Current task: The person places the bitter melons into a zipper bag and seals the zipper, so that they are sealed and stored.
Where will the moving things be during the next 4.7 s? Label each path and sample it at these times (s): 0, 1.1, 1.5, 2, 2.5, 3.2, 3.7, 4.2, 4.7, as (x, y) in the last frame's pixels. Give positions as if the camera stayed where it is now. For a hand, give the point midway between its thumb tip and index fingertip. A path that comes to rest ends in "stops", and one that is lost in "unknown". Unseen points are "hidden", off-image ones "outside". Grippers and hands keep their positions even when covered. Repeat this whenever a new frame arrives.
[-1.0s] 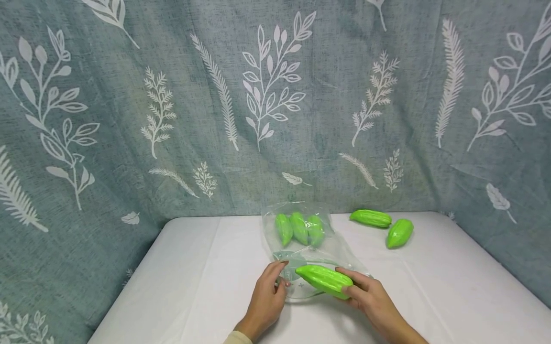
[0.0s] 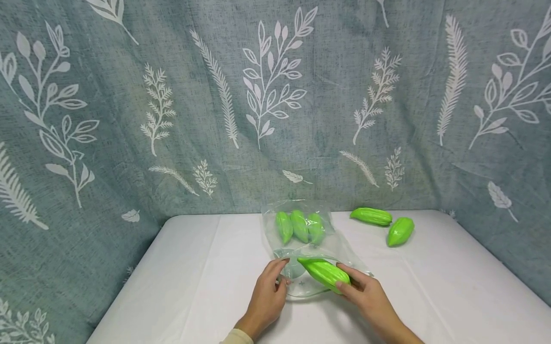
green bitter melon: (325, 272) (315, 267) (304, 258) (297, 253) (293, 251) (291, 247) (288, 248) (285, 246) (283, 243)
right hand: (340, 269) (324, 263) (315, 259) (308, 251) (304, 249) (303, 249) (303, 248) (299, 246) (298, 244)

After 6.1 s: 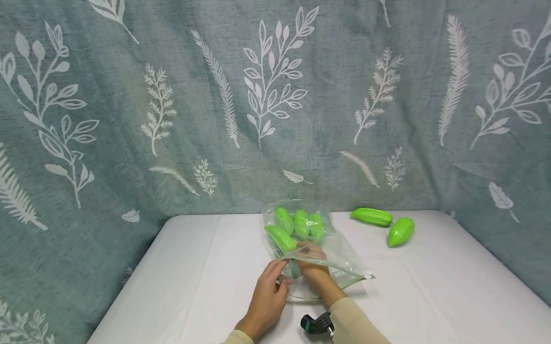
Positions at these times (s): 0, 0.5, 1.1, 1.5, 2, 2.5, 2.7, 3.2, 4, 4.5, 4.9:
right hand: (301, 245) (303, 247) (300, 247) (300, 248) (300, 261) (308, 275) (316, 280) (351, 278) (384, 258) (395, 256) (399, 252)

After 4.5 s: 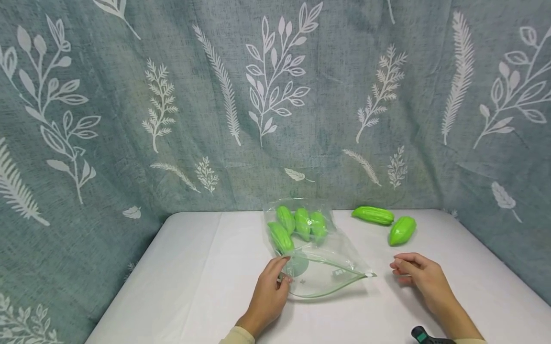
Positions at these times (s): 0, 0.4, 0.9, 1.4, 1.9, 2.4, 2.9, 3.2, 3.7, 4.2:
right hand: (396, 255) (400, 250) (401, 243) (406, 239) (410, 236) (409, 228) stops

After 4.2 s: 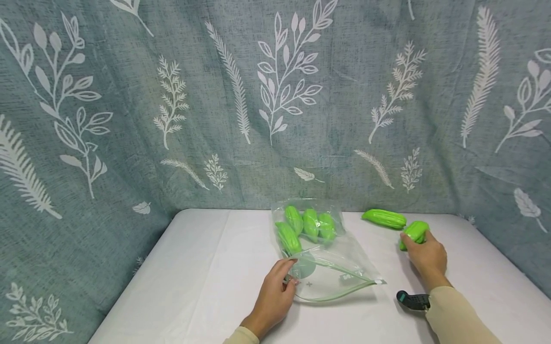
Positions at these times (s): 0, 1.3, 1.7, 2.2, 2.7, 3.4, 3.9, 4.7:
green bitter melon: (414, 234) (415, 244) (409, 247) (403, 253) (401, 256) (398, 255) (395, 254) (390, 257)
right hand: (419, 230) (422, 242) (417, 243) (410, 251) (408, 251) (404, 249) (403, 250) (397, 246)

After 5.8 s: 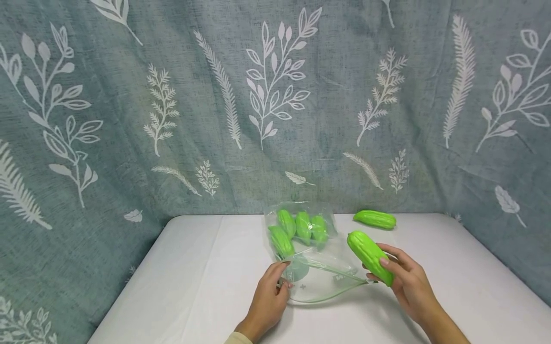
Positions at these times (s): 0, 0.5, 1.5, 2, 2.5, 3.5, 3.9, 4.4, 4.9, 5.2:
green bitter melon: (371, 257) (365, 262) (356, 267) (349, 272) (338, 283) (327, 288) (325, 285) (319, 278) (314, 271) (314, 271)
right hand: (381, 248) (374, 252) (366, 257) (359, 264) (349, 275) (340, 283) (334, 280) (326, 275) (321, 271) (320, 270)

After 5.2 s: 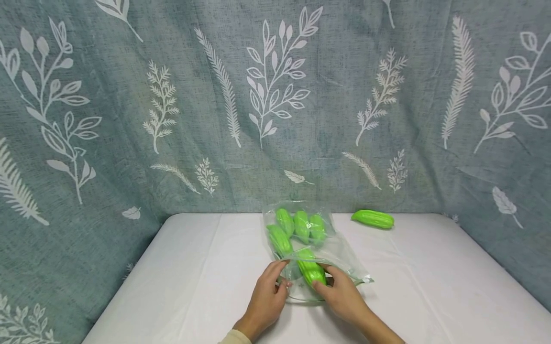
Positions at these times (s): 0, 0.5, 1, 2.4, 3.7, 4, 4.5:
green bitter melon: (312, 269) (309, 264) (306, 260) (301, 255) (300, 250) stops
right hand: (318, 268) (315, 264) (314, 256) (311, 253) stops

